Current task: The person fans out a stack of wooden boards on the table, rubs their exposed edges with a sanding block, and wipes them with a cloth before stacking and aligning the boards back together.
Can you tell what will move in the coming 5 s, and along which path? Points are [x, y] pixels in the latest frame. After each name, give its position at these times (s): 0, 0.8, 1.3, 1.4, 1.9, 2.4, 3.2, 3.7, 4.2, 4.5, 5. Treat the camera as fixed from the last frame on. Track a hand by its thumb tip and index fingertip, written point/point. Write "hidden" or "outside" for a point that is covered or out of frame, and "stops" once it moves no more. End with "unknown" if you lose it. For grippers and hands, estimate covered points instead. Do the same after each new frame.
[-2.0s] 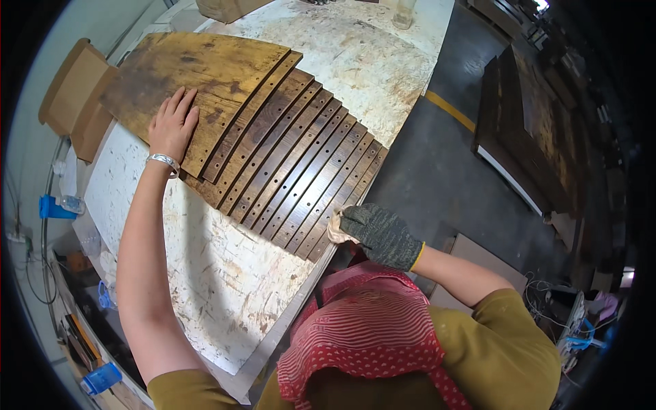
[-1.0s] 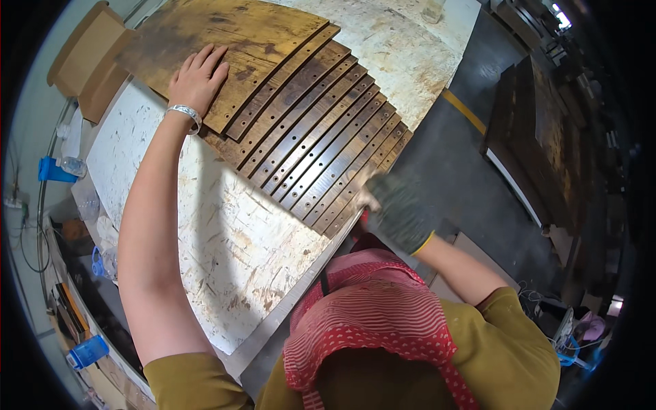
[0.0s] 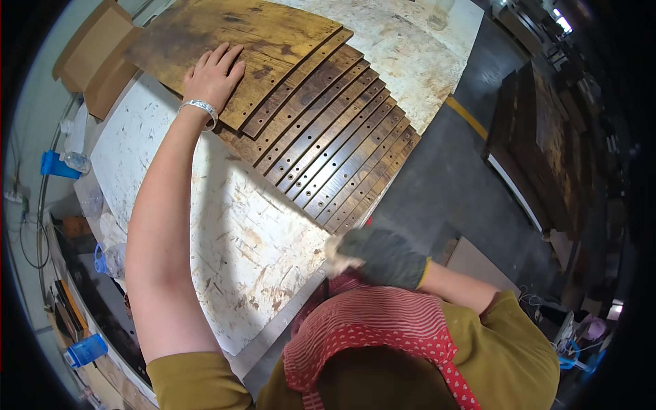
stack of brown wooden boards: [275, 97] [275, 97] [275, 97] [275, 97] [249, 79] [246, 70] [252, 77] [264, 81] [273, 80] [276, 91] [293, 102]
stained beige cloth: [339, 254] [440, 133] [435, 77] [416, 56] [418, 46] stops
left hand: [243, 62]/[238, 43] [236, 69]/[231, 51] [238, 80]/[235, 59] [237, 85]/[233, 63] [194, 111]/[185, 122] [197, 120]/[210, 129] [260, 161]/[243, 167] [278, 174]/[246, 179] [282, 163]/[255, 165] [236, 165]/[245, 159] [212, 152]/[238, 143]
right hand: [350, 254]/[342, 251] [438, 146]/[437, 136] [443, 76]/[436, 61] [428, 52]/[421, 35] [296, 24]/[283, 37] [307, 38]/[292, 37] [368, 79]/[351, 69] [381, 76]/[365, 68] [388, 64]/[362, 69] [389, 64]/[371, 70] [420, 93]/[399, 97]

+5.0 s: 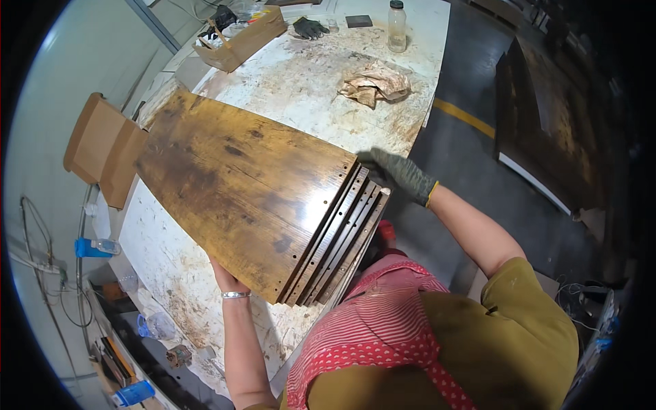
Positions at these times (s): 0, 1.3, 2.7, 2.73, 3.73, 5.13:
stack of brown wooden boards: [258, 197] [216, 184] [244, 195] [245, 195] [299, 144] [293, 127]
stained beige cloth: [375, 85] [375, 85] [375, 85] [375, 85] [375, 39] [361, 39]
left hand: [210, 244]/[231, 230] [224, 298]/[198, 254] [208, 228]/[224, 218] [210, 227]/[226, 217] [228, 182]/[252, 175] [243, 179]/[264, 178]
right hand: [375, 150]/[360, 156] [270, 266]/[248, 247] [326, 172]/[315, 167] [326, 173]/[316, 168] [376, 69]/[364, 62] [414, 153]/[401, 161]

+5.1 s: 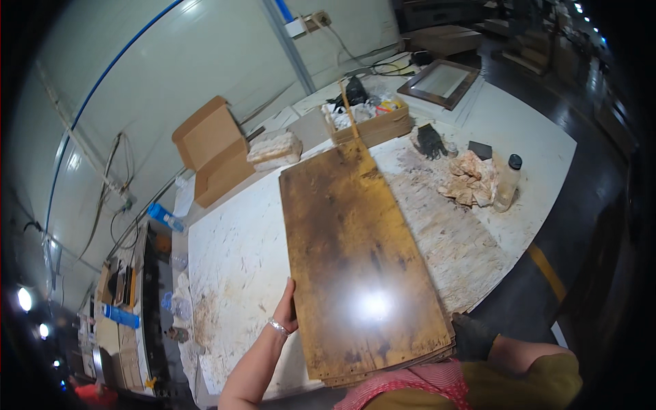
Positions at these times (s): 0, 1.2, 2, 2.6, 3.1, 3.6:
stack of brown wooden boards: [354, 261] [406, 237] [339, 265] [281, 287] [282, 299] [283, 298]
left hand: [294, 279]/[315, 281] [418, 289]/[413, 259] [313, 323]/[307, 303] [223, 320]/[263, 313] [225, 354]/[221, 344] [230, 339]/[210, 334]
right hand: [439, 332]/[426, 331] [472, 289]/[461, 296] [426, 321]/[440, 308] [337, 295]/[333, 269] [338, 293]/[341, 261] [344, 294]/[343, 265]

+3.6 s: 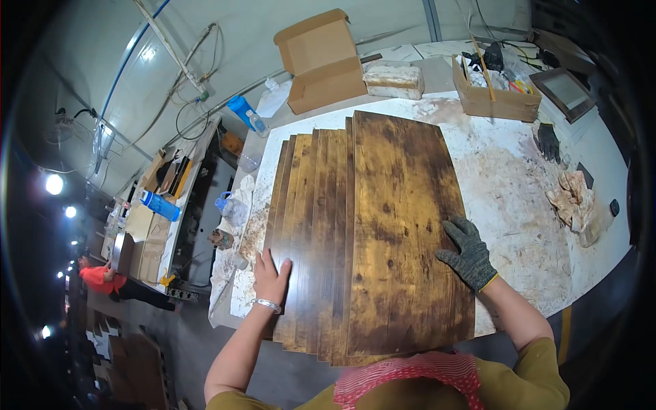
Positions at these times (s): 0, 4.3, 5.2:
stack of brown wooden boards: [374, 236] [339, 235] [443, 226]
right hand: [438, 256]/[448, 224] [392, 240]/[391, 221] [509, 208]/[488, 209]

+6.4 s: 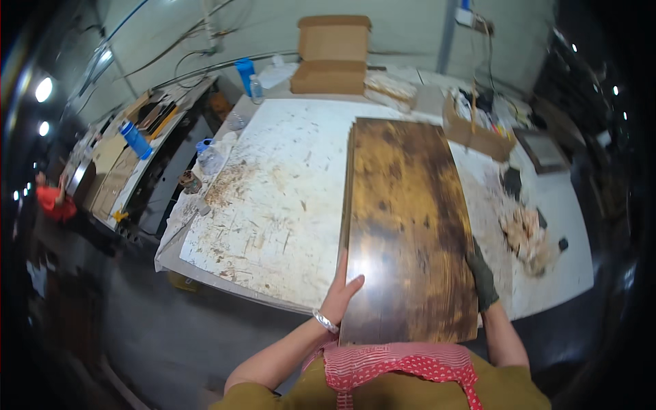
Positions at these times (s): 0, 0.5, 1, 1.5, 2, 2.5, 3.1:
stack of brown wooden boards: [408, 231] [405, 212] [411, 213] [408, 213] [384, 227] [375, 229] [361, 223]
left hand: [359, 276]/[345, 253] [351, 248]/[343, 231] [354, 150]/[361, 158] [356, 231]/[356, 218] [334, 243]/[339, 238] [314, 286]/[315, 278] [284, 188]/[308, 199]
right hand: [468, 253]/[465, 236] [471, 220]/[468, 209] [451, 170]/[446, 165] [466, 216]/[449, 216] [449, 237]/[448, 227] [428, 271]/[433, 251] [451, 218]/[448, 204]

